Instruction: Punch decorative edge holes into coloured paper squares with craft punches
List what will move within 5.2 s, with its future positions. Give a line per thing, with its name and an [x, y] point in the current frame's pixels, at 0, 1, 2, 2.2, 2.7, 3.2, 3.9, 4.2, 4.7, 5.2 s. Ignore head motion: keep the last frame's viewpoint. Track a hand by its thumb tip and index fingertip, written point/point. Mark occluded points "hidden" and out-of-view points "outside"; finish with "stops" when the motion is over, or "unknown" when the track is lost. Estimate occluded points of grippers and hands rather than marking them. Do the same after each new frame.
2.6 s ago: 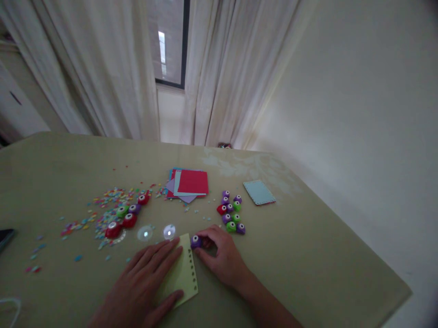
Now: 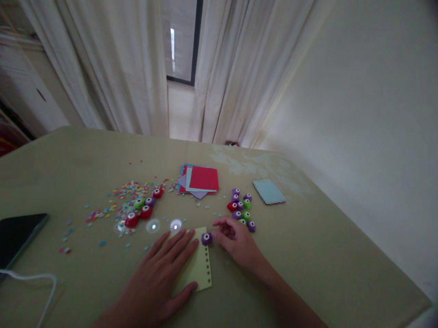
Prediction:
purple craft punch: [207, 239] hidden [229, 212] stops
red craft punch: [158, 192] [158, 192] [184, 205] [213, 230] [215, 235] [213, 238] [211, 238] [214, 236] [213, 237] [211, 239]

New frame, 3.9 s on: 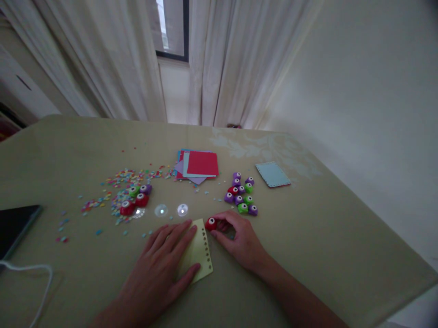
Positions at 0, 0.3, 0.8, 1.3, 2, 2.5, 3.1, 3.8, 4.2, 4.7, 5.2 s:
red craft punch: [211, 223] [214, 221] [213, 223] [211, 224] [209, 225] [209, 226] [209, 227] [209, 226] [208, 225] [209, 225] [223, 214]
right hand: [212, 231]/[210, 222] [215, 229]/[213, 217] [215, 230]/[211, 219] [213, 231]/[208, 221] [212, 231]/[207, 223] [211, 231]/[207, 224] [213, 232]/[211, 218] [199, 231]/[215, 222] [203, 231]/[223, 219] [208, 224]/[218, 220] [224, 196]/[225, 179]

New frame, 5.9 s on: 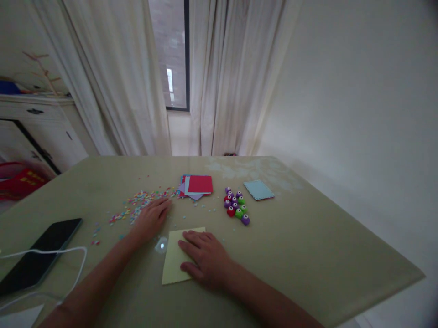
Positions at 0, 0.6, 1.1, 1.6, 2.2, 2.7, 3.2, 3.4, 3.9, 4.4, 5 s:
yellow paper square: [185, 255] [185, 274] [187, 272] [192, 266] [198, 262] [197, 262] [197, 260] [196, 254] [197, 251] [196, 253] [196, 256]
purple craft punch: [164, 213] [171, 221] [185, 226] [221, 226] [215, 229] [215, 226] [215, 227] [215, 226] [213, 232] stops
red craft punch: [161, 221] [167, 228] [165, 230] stops
left hand: [170, 210]/[171, 202] [173, 223]/[175, 213] [180, 231]/[187, 220] [194, 263]/[202, 245] [199, 277]/[207, 244] [198, 275]/[206, 242] [198, 275]/[205, 241] [198, 269]/[203, 236] [198, 261]/[203, 236] [198, 264]/[205, 238] [197, 268]/[204, 242]
right hand: [180, 270]/[177, 243] [184, 271]/[183, 248] [195, 242]/[198, 227] [220, 220]/[216, 224] [210, 227]/[211, 229] [216, 229]/[216, 224] [212, 243]/[213, 242] [216, 227]/[213, 218] [214, 234]/[210, 226] [212, 235]/[207, 229] [212, 234]/[206, 228]

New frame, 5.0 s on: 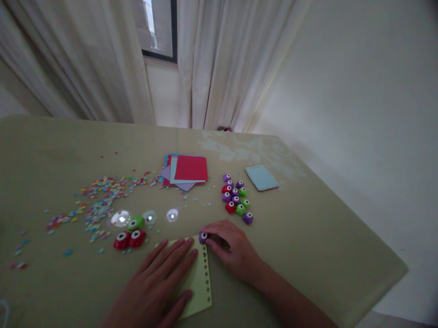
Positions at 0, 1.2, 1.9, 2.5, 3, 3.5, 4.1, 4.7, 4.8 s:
yellow paper square: [185, 276] [186, 275] [186, 272] [179, 263] [185, 256] [186, 254] [186, 253] [173, 248] [170, 246]
purple craft punch: [203, 237] [205, 237] [223, 215] [226, 209] stops
red craft punch: [138, 239] [138, 239] [138, 239] [138, 239] [138, 239] [138, 239] [138, 239] [132, 232] [130, 227]
left hand: [186, 284]/[197, 252] [187, 282]/[199, 252] [186, 281]/[193, 252] [179, 273]/[191, 250] [172, 261]/[173, 242] [178, 269]/[178, 244] [175, 275]/[179, 245] [136, 229]/[130, 215] [132, 228]/[126, 217]
right hand: [207, 240]/[200, 233] [199, 237]/[211, 231] [219, 220]/[216, 216] [218, 225]/[212, 217] [198, 266]/[199, 240] [197, 263]/[200, 239] [203, 280]/[200, 238] [188, 280]/[190, 236] [185, 279]/[188, 236]

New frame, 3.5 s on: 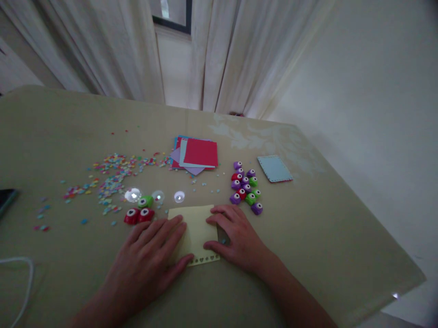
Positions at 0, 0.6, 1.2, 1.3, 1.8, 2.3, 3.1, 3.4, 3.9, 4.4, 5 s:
yellow paper square: [193, 236] [192, 235] [180, 229] [177, 227] [177, 227] [177, 227] [176, 223] [177, 223] [177, 224] [176, 229] [176, 224]
red craft punch: [146, 215] [146, 215] [142, 209] [140, 205] [198, 253] [216, 223] [210, 231] [209, 229] [209, 225] [206, 234] [204, 235]
red craft punch: [132, 216] [132, 216] [130, 215] [128, 213] [123, 217] stops
left hand: [184, 249]/[185, 226] [182, 253]/[186, 227] [145, 207]/[140, 194] [142, 206]/[135, 195] [178, 266]/[195, 248] [180, 244]/[182, 218] [177, 235]/[179, 216] [178, 236]/[180, 217] [179, 237]/[180, 219] [181, 239]/[180, 217] [181, 241]/[184, 215]
right hand: [203, 246]/[207, 223] [208, 262]/[207, 222] [194, 260]/[197, 219] [191, 259]/[195, 219] [191, 270]/[190, 242] [217, 227]/[217, 220] [215, 231]/[206, 225] [209, 236]/[205, 224] [212, 234]/[206, 221] [213, 241]/[200, 232] [211, 242]/[198, 234]

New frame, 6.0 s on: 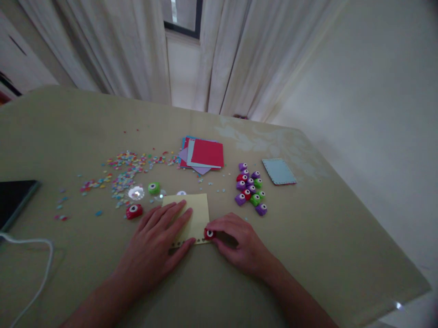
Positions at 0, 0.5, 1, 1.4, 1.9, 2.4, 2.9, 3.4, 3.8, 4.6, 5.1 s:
yellow paper square: [186, 220] [187, 220] [185, 219] [186, 220] [184, 231] stops
green craft punch: [155, 189] [155, 189] [155, 189] [155, 189] [155, 189] [214, 204] [216, 218] [211, 223] stops
red craft punch: [210, 234] [209, 233] [210, 233] [217, 225] [230, 183] stops
right hand: [216, 239]/[204, 232] [208, 232]/[214, 225] [205, 235]/[222, 228] [212, 222]/[227, 219] [161, 198]/[156, 186] [211, 205]/[208, 201] [210, 221]/[213, 217] [204, 226]/[210, 222] [205, 226]/[211, 221] [206, 230]/[208, 219] [206, 233]/[208, 221]

